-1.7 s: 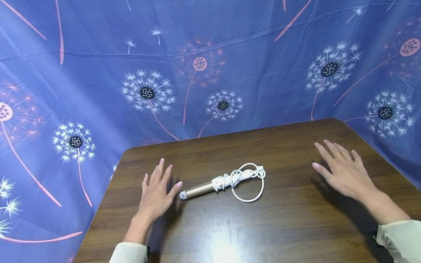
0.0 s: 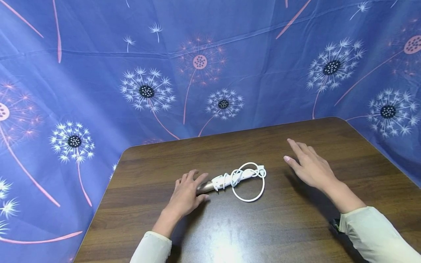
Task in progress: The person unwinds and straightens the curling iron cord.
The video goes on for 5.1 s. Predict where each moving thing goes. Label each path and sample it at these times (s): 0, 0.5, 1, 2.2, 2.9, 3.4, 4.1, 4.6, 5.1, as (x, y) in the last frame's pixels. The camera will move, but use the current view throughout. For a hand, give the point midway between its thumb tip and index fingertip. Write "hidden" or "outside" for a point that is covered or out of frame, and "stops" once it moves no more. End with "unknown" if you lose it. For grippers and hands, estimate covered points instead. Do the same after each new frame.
white and gold curling iron with cord: (222, 182) (222, 182) (222, 182) (223, 178) (224, 174) (225, 172) stops
right hand: (293, 148) (288, 147) (286, 147) (285, 148) (279, 151) (276, 151) stops

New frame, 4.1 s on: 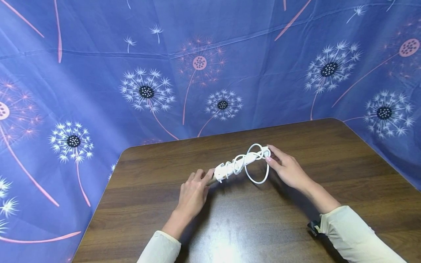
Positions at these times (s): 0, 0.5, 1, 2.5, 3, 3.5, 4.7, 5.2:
right hand: (272, 152) (274, 151) (274, 153) (278, 146) stops

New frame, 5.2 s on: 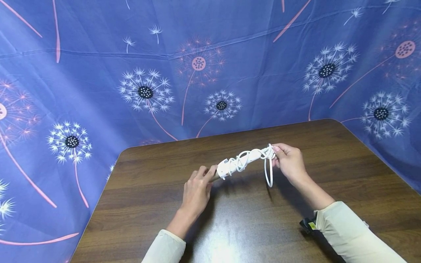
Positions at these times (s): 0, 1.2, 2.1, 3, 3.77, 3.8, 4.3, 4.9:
white and gold curling iron with cord: (226, 168) (225, 166) (223, 164) (220, 162) (221, 167) (221, 167) (213, 166) (203, 160)
left hand: (218, 176) (217, 176) (215, 173) (212, 173) (212, 175) (212, 175) (204, 175) (195, 172)
right hand: (277, 148) (275, 147) (272, 148) (280, 147) (293, 133) (294, 133) (308, 125) (319, 129)

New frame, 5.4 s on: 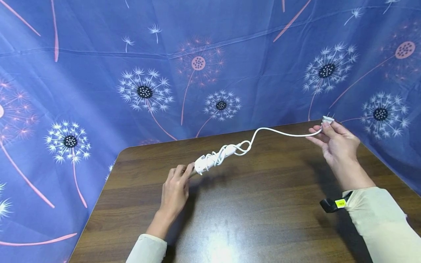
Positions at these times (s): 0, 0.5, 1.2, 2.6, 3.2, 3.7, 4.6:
white and gold curling iron with cord: (204, 163) (203, 166) (188, 165) (184, 156) stops
left hand: (194, 173) (192, 173) (179, 174) (174, 167) stops
right hand: (330, 121) (351, 108) (374, 106) (337, 137) (332, 142) (331, 149) (330, 151)

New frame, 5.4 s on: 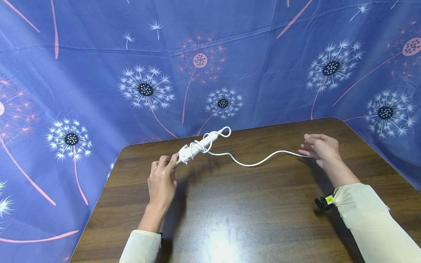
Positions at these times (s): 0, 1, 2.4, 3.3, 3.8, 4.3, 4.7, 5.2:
white and gold curling iron with cord: (187, 153) (190, 153) (194, 156) (186, 155) (187, 160) (180, 158) (175, 156) (177, 153)
left hand: (179, 163) (182, 164) (185, 166) (177, 167) (177, 170) (170, 169) (166, 167) (168, 165)
right hand: (312, 136) (246, 147) (245, 141) (260, 131) (267, 122) (277, 120) (280, 123) (278, 128)

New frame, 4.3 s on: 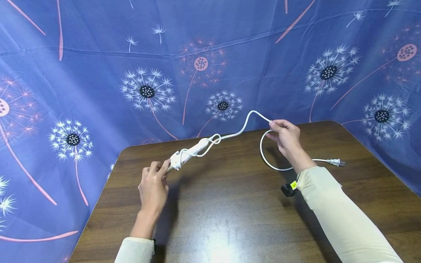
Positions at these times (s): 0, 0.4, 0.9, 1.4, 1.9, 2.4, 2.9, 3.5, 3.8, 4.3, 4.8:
white and gold curling iron with cord: (180, 159) (175, 156) (177, 153) (180, 152) (182, 152) (183, 151) (185, 150) (187, 150) (188, 150) stops
left hand: (170, 169) (166, 167) (168, 165) (172, 164) (173, 164) (175, 163) (176, 162) (179, 162) (179, 162) (179, 162) (180, 165)
right hand: (275, 123) (278, 125) (277, 131) (273, 132) (271, 126) (254, 125) (233, 140) (215, 151) (209, 157) (211, 159) (221, 142)

